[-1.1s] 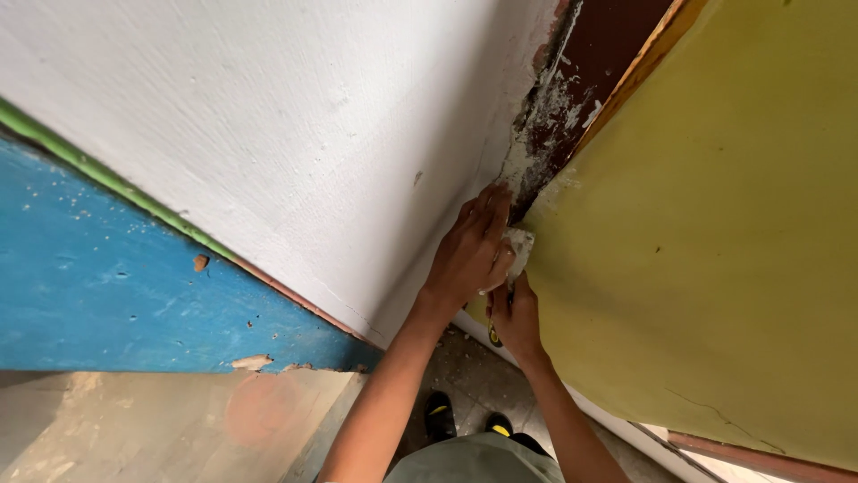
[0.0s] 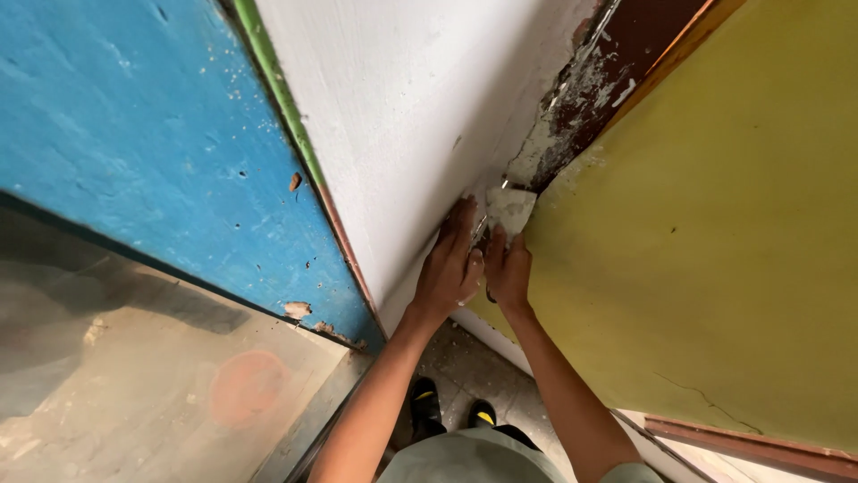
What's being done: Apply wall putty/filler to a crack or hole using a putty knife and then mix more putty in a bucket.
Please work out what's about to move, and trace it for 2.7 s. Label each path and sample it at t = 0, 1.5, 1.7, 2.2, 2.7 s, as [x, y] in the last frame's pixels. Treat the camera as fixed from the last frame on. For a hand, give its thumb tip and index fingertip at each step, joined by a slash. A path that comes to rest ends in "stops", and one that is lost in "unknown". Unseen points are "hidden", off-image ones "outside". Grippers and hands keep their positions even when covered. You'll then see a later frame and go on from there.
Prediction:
putty knife with black and yellow handle: [507, 219] [510, 197] [510, 194] [512, 194] [518, 220]
left hand: [478, 250]/[482, 204] [490, 239]/[495, 204] [508, 238]/[513, 196] [514, 234]/[518, 186] [517, 225]/[524, 176]
right hand: [494, 232]/[494, 241] [504, 211]/[493, 222] [484, 213]/[481, 202] [475, 229]/[498, 201] [476, 248]/[501, 223]

